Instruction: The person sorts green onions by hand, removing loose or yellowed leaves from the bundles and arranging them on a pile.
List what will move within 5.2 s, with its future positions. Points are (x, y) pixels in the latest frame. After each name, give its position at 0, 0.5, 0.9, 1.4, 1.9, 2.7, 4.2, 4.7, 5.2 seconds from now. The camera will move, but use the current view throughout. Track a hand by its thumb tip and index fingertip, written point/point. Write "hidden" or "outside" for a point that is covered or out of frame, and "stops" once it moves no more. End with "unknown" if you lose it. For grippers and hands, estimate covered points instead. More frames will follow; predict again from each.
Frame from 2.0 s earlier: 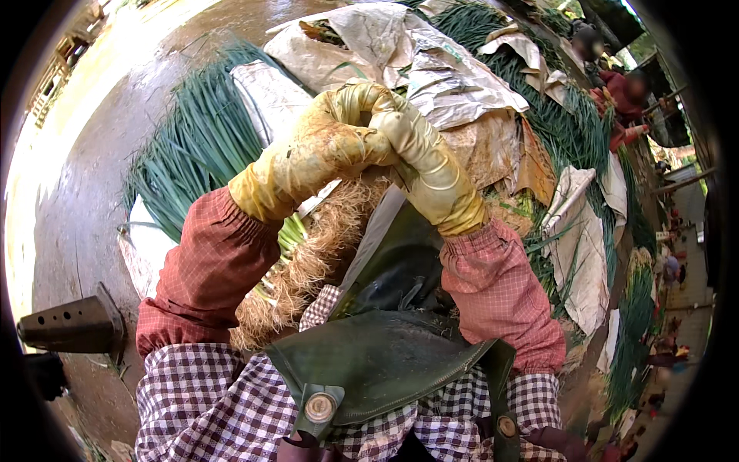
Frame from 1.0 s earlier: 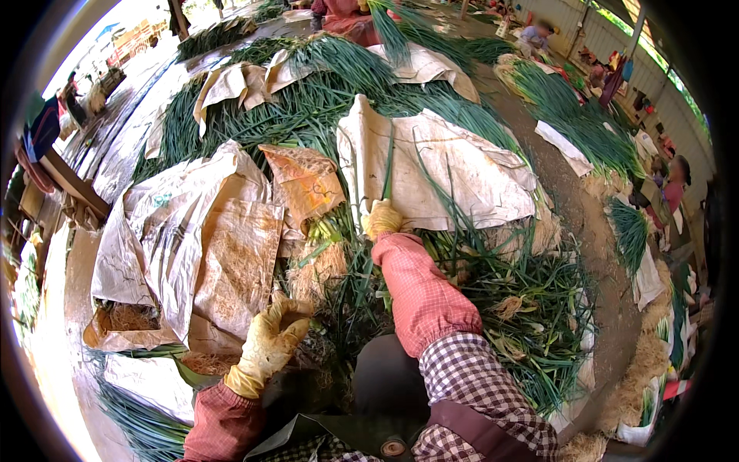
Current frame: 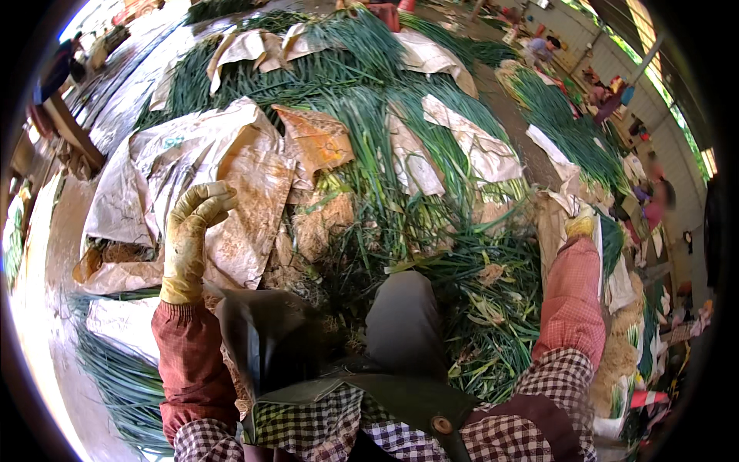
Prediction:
white woven sack with printed lettering: (557, 225) (191, 96) (172, 181) (170, 179) (164, 184) stops
bunch of green onions: hidden hidden hidden hidden hidden (390, 208) (337, 207) stops
left hand: (214, 203)/(223, 193) (162, 226)/(136, 211) (174, 225)/(161, 201) (144, 207)/(127, 190) (213, 182)/(204, 165) (336, 249)/(330, 242) (343, 281)/(341, 279) (337, 293)/(329, 273) (352, 282)/(352, 282)
right hand: (557, 197)/(555, 196) (170, 181)/(167, 187) (311, 176)/(308, 159) (380, 252)/(391, 240) (495, 303)/(496, 302) (387, 243)/(399, 235) (337, 240)/(343, 245) (353, 215)/(361, 216) (329, 244)/(331, 237)

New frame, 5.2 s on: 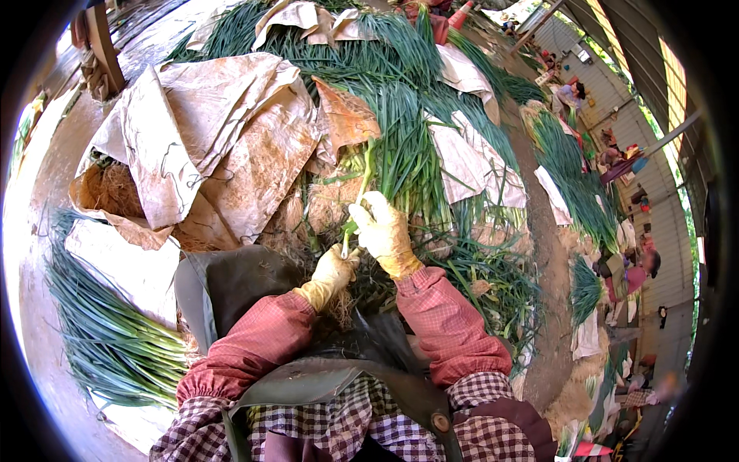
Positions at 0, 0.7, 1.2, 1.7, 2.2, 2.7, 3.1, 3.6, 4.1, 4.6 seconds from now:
bunch of green onions: (365, 185) (378, 216) (395, 207) (378, 198) (375, 188) (384, 202) (392, 207) (384, 204) (341, 194) (334, 182)
left hand: (358, 257)/(358, 258) (354, 269)/(351, 273) (364, 258)/(373, 265) (354, 252)/(358, 258) (346, 253)/(357, 269) (355, 260)/(354, 267) (369, 278)/(367, 276) (351, 254)/(351, 263) (331, 248)/(341, 254) (327, 233)/(332, 243)
right hand: (353, 211)/(357, 206) (360, 296)/(362, 290) (369, 250)/(368, 252) (477, 269)/(468, 268) (361, 219)/(349, 226) (339, 290)/(342, 286) (426, 194)/(418, 198) (374, 234)/(363, 241) (332, 257)/(333, 254) (388, 227)/(395, 218)

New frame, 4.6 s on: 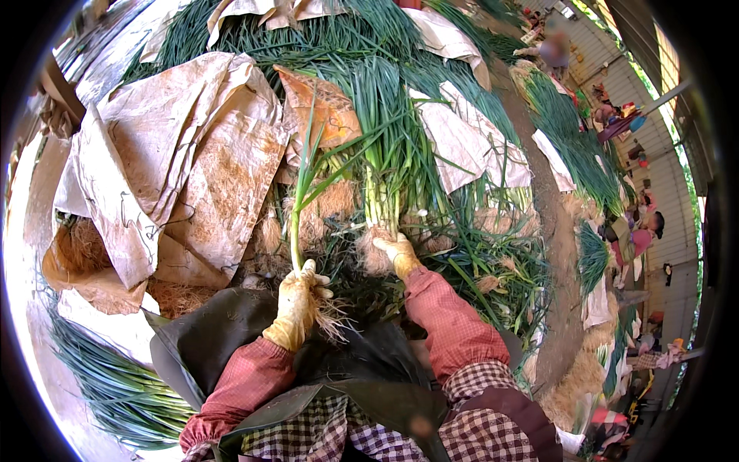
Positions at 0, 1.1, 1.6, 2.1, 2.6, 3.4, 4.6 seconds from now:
bunch of green onions: (298, 202) (277, 205) (317, 211) (316, 206) (319, 206) (327, 204) (325, 209)
left hand: (300, 263)/(309, 271) (293, 265)/(298, 282) (321, 274)/(322, 275) (326, 281)/(316, 273) (315, 284)/(309, 270) (325, 278)/(323, 269) (329, 285)/(321, 277)
right hand: (370, 234)/(376, 222) (374, 218)/(384, 212) (322, 260)/(327, 261) (364, 218)/(379, 213) (315, 265)/(326, 269) (312, 270)/(316, 261) (348, 232)/(340, 232)

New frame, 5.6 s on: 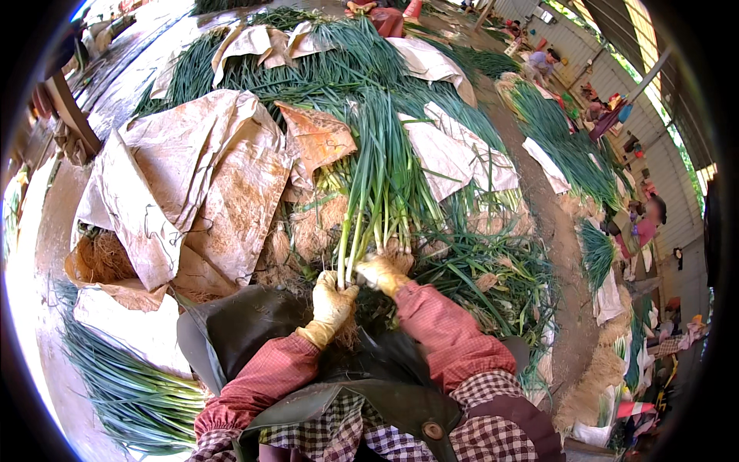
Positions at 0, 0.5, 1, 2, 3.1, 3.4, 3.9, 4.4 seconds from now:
bunch of green onions: (354, 208) (349, 221) (351, 220) (330, 213) (336, 214) (335, 214) (352, 215) (341, 220)
left hand: (350, 288)/(342, 279) (351, 290)/(351, 278) (356, 290)/(350, 276) (343, 288)/(333, 273) (344, 283)/(337, 273) (337, 281)/(331, 273) (345, 291)/(355, 289) (346, 289)/(353, 286)
right hand: (355, 262)/(359, 262) (344, 265)/(346, 278) (356, 286)/(353, 278) (337, 263)/(346, 262) (358, 263)/(365, 254) (341, 281)/(347, 281) (363, 240)/(352, 240) (355, 296)/(354, 295)

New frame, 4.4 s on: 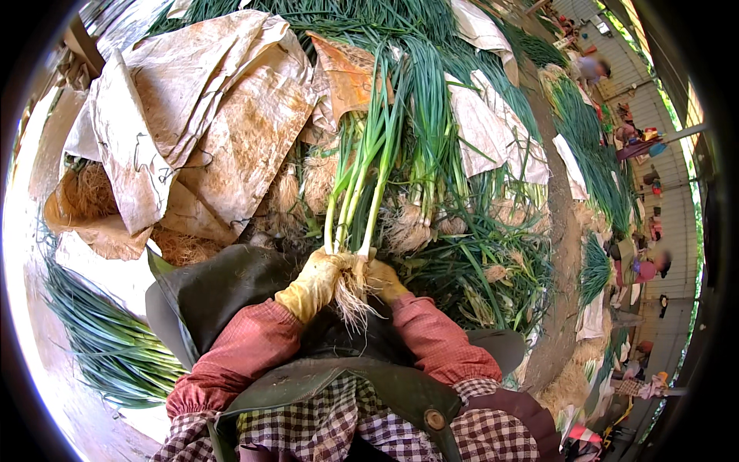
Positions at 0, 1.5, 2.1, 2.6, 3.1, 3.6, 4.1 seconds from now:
bunch of green onions: (364, 173) (375, 173) (370, 171) (361, 173) (368, 174) (332, 169) (358, 169)
left hand: (358, 256)/(365, 252) (357, 249)/(355, 246) (363, 255)/(360, 251) (359, 261)/(359, 259) (355, 264)/(357, 252) (341, 248)/(342, 237) (358, 258)/(357, 246)
right hand: (361, 259)/(360, 257) (392, 289)/(398, 292) (371, 205)/(364, 208) (367, 251)/(360, 256) (392, 196)/(399, 186) (407, 218)/(404, 221) (359, 232)/(366, 236)

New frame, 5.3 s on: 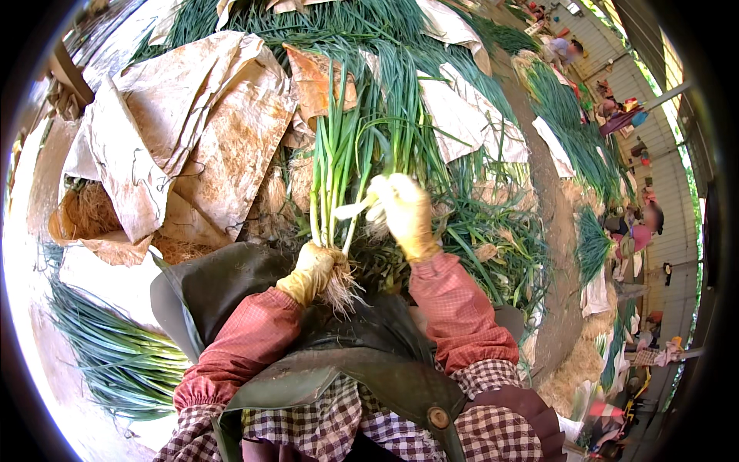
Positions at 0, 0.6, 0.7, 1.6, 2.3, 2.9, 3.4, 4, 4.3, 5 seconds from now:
bunch of green onions: (337, 173) (348, 172) (343, 170) (342, 163) (351, 175) (352, 178) (342, 167) (328, 166) stops
left hand: (345, 257)/(343, 253) (345, 256)/(352, 247) (346, 253)/(352, 245) (335, 237)/(341, 237) (352, 253)/(356, 249) (353, 250)/(358, 241) (349, 250)/(352, 240) (334, 246)/(337, 236) (339, 250)/(340, 243) (339, 243)/(343, 234)
right hand: (392, 181)/(386, 184) (399, 189)/(401, 186) (402, 190)/(407, 188) (375, 232)/(373, 227) (371, 215)/(363, 222) (350, 264)/(344, 261) (362, 220)/(359, 223) (383, 187)/(388, 189) (340, 227)/(345, 233) (448, 229)/(437, 233)

